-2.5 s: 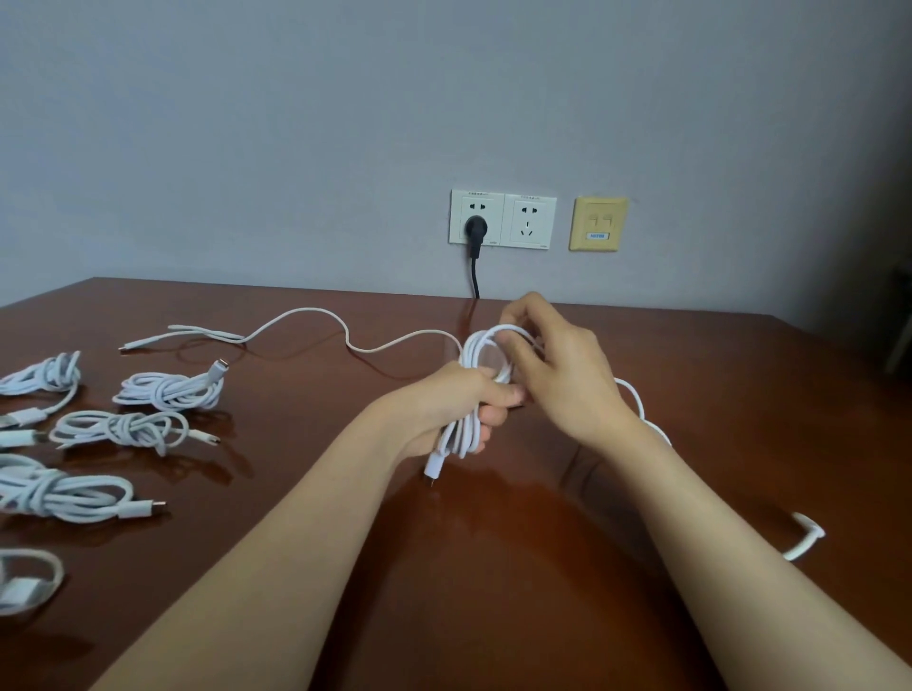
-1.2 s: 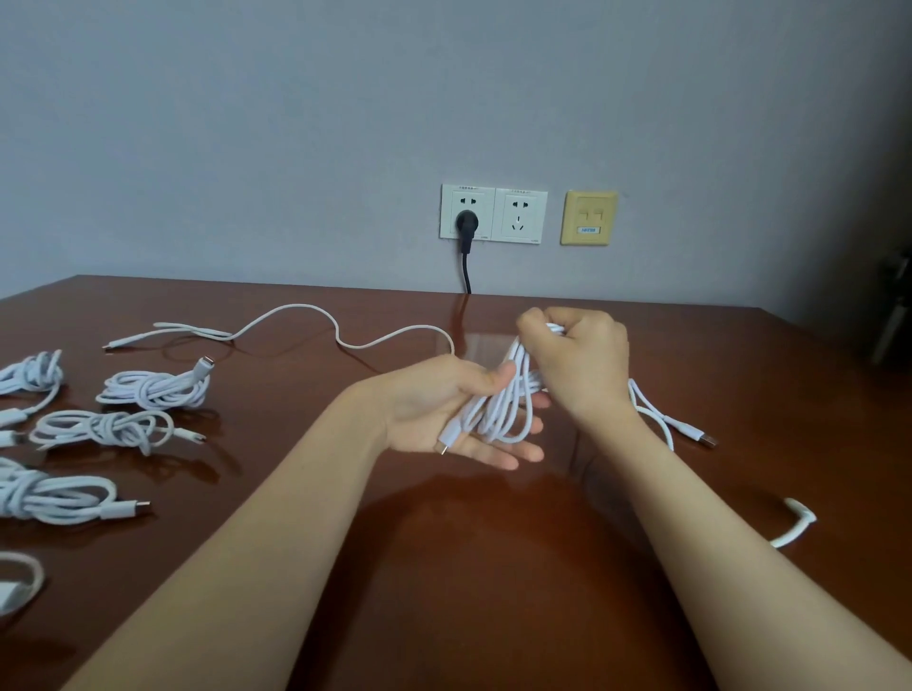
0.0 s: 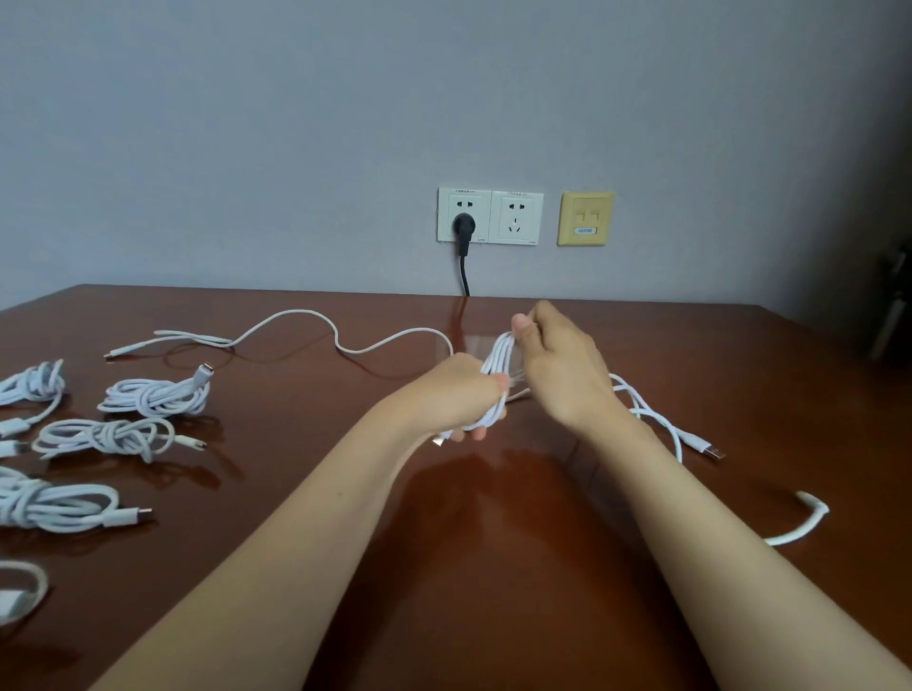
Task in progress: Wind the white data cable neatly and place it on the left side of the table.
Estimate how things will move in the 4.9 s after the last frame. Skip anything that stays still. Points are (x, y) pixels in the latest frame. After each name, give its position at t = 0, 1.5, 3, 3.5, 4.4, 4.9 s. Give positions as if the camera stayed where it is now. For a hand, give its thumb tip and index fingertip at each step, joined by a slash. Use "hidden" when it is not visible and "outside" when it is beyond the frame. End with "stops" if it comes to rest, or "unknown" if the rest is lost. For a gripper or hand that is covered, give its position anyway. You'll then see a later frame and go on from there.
white data cable: (496, 376) (506, 355) (532, 361) (458, 296) (504, 408) (516, 350)
left hand: (500, 379)/(502, 407) (506, 368)/(510, 383) (514, 373)/(530, 396) (453, 300)/(462, 329) (481, 417)/(482, 432) (497, 363)/(517, 382)
right hand: (518, 309)/(530, 343) (518, 333)/(508, 353) (529, 344)/(528, 352) (493, 317)/(494, 353) (478, 383)/(493, 378) (537, 357)/(520, 363)

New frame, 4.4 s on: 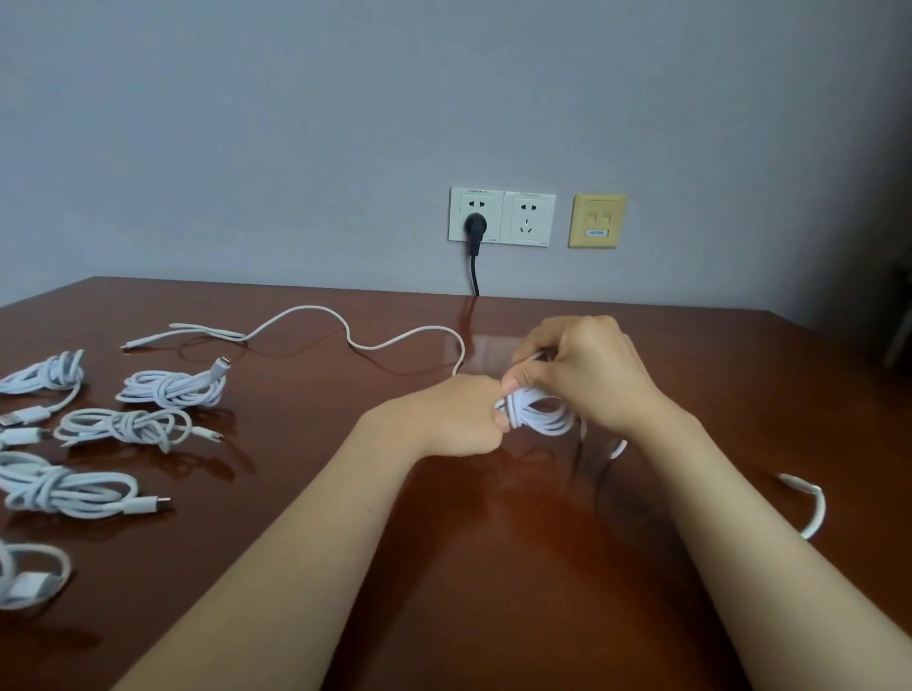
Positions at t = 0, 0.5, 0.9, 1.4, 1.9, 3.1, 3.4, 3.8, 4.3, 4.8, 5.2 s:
white data cable: (516, 407) (529, 349) (484, 315) (510, 330) (511, 334) (524, 354) (515, 360) (514, 359) (506, 354) (526, 363) (503, 362)
left hand: (492, 417)/(493, 431) (510, 363)/(530, 382) (474, 327)/(491, 319) (525, 340)/(533, 319) (522, 353)/(531, 311) (525, 328)/(527, 307) (516, 337)/(521, 307) (510, 329)/(516, 306) (503, 318)/(506, 303) (526, 344)/(518, 306) (494, 342)/(489, 316)
right hand: (491, 382)/(506, 378) (549, 358)/(534, 364) (505, 331)/(501, 318) (529, 305)/(524, 315) (534, 299)/(524, 317) (522, 309)/(533, 330) (529, 326)/(515, 337) (511, 317)/(531, 326) (503, 322)/(496, 328) (512, 334)/(512, 332) (498, 345)/(492, 328)

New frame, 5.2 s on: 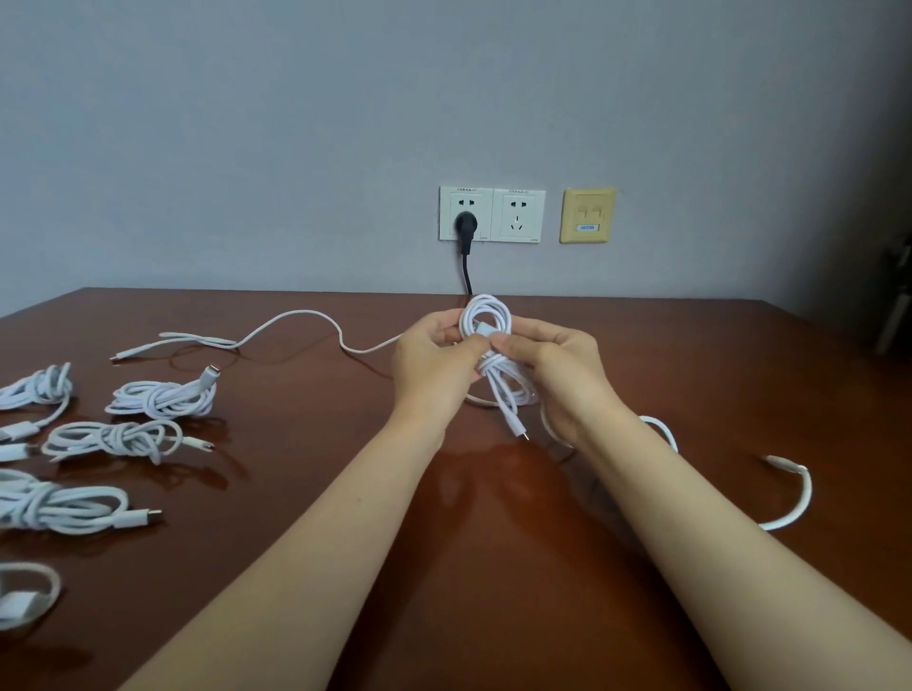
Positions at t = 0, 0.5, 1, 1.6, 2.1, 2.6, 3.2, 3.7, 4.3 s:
white data cable: (494, 360) (508, 352) (487, 384) (316, 391) (302, 391) stops
white data cable: (473, 399) (473, 399) (473, 399) (473, 399) (548, 347) (593, 344) (605, 342) (641, 341) (627, 340)
left hand: (485, 341)/(480, 315) (494, 358)/(498, 276) (469, 374)/(504, 337) (333, 392)/(328, 371) (392, 379)/(370, 340) (422, 393)/(418, 365) (410, 355)/(424, 350) (488, 314)/(485, 295) (452, 335)/(472, 349)
right hand: (490, 343)/(483, 327) (499, 335)/(504, 329) (507, 364)/(482, 354) (464, 402)/(462, 381) (556, 384)/(568, 353) (524, 382)/(527, 337) (497, 391)/(491, 362) (490, 361)/(480, 375) (488, 355)/(489, 369)

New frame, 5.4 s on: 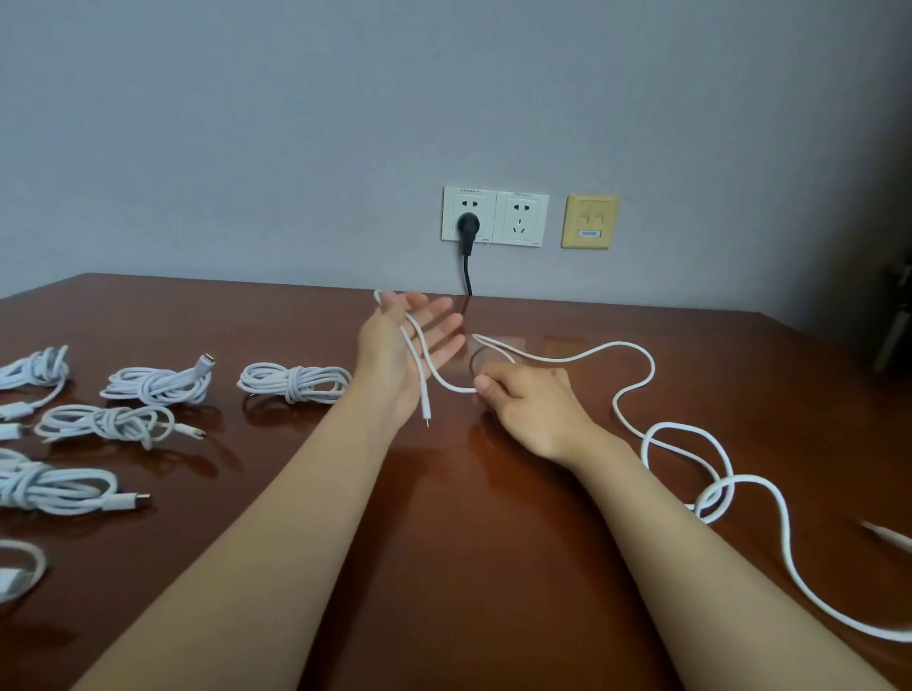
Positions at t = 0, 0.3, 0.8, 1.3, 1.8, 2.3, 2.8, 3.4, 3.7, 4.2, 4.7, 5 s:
white data cable: (641, 350) (657, 352) (659, 354) (662, 352) (662, 352) (664, 353) (675, 354) (632, 355) (617, 355) (606, 351) (581, 357) (480, 359)
left hand: (389, 287)/(428, 301) (380, 284)/(414, 287) (433, 317)/(460, 331) (503, 353)/(518, 381) (400, 304)/(415, 305) (465, 310)/(474, 357) (528, 334)/(519, 365) (456, 308)/(469, 337) (482, 315)/(503, 336) (462, 303)/(456, 317) (399, 307)/(417, 308) (383, 308)/(397, 306)
right hand: (478, 377)/(486, 406) (461, 363)/(468, 387) (456, 354)/(462, 364) (506, 313)/(502, 328) (484, 349)/(501, 387) (472, 332)/(486, 355) (517, 301)/(532, 329) (501, 338)/(490, 334) (493, 342)/(480, 336) (478, 340)/(486, 350) (472, 357)/(492, 389) (495, 340)/(513, 365)

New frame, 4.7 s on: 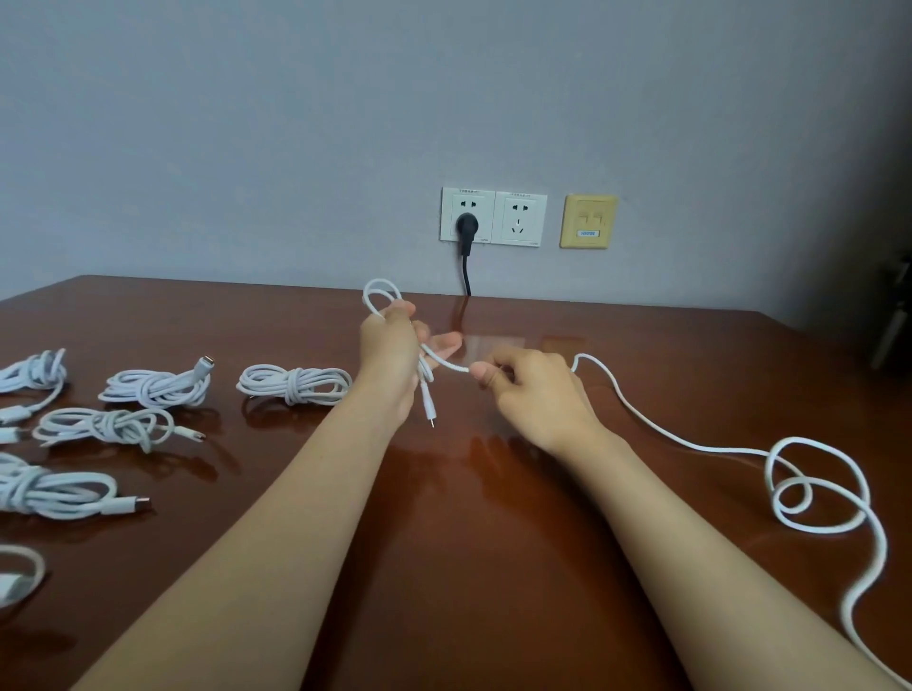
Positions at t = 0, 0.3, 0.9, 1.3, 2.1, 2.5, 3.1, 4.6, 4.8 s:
white data cable: (581, 358) (481, 359) (458, 357) (476, 375) (428, 333) (454, 334) (437, 331) (470, 379) (461, 385)
left hand: (399, 308)/(417, 309) (382, 309)/(397, 307) (447, 280)/(476, 351) (534, 329)/(499, 371) (444, 285)/(451, 323) (473, 305)/(491, 330) (441, 302)/(454, 328) (495, 292)/(518, 377) (530, 385)/(511, 394)
right hand: (473, 358)/(493, 390) (495, 341)/(513, 366) (461, 338)/(469, 354) (489, 339)/(489, 337) (501, 335)/(494, 362) (473, 335)/(468, 362) (475, 356)/(480, 385) (465, 351)/(485, 357) (470, 340)/(485, 362)

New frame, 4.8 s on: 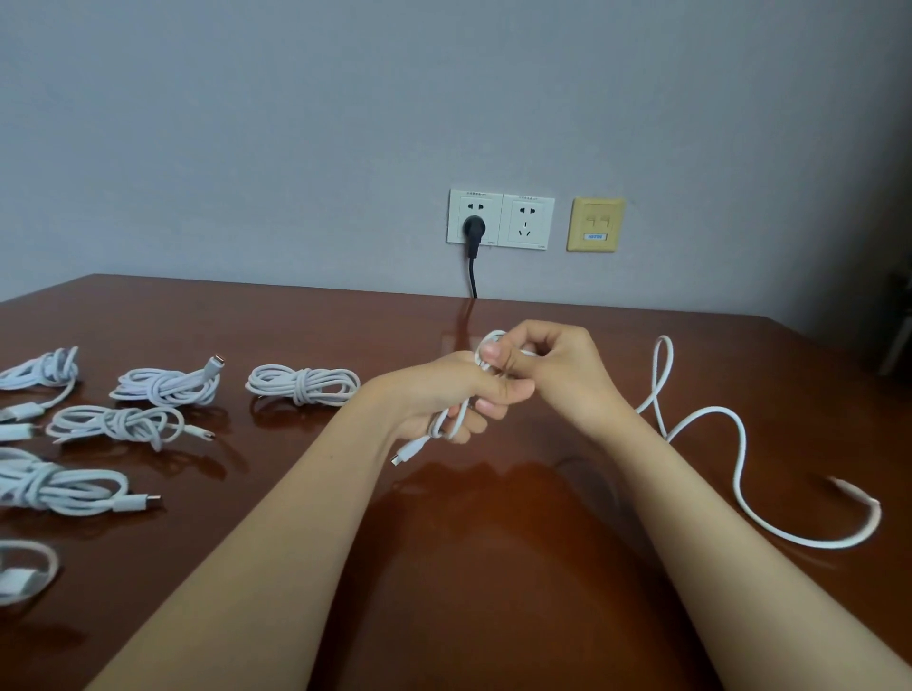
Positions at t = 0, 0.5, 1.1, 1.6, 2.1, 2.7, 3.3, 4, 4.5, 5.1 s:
white data cable: (469, 388) (461, 363) (448, 341) (477, 336) (450, 329) (424, 343) (399, 334) (469, 385) (463, 365) (456, 346)
left hand: (537, 388)/(519, 397) (494, 330)/(494, 363) (471, 302)/(475, 340) (499, 313)/(496, 334) (458, 304)/(444, 305) (415, 300)/(430, 318) (409, 279)/(422, 318) (539, 322)/(501, 375) (482, 333)/(490, 358) (489, 308)/(485, 341)
right hand: (479, 343)/(493, 365) (518, 339)/(512, 348) (500, 329)/(488, 338) (496, 357)/(493, 369) (481, 361)/(484, 371) (472, 362)/(484, 389) (469, 364)/(480, 388) (474, 362)/(497, 366) (515, 339)/(512, 343) (491, 347)/(488, 394)

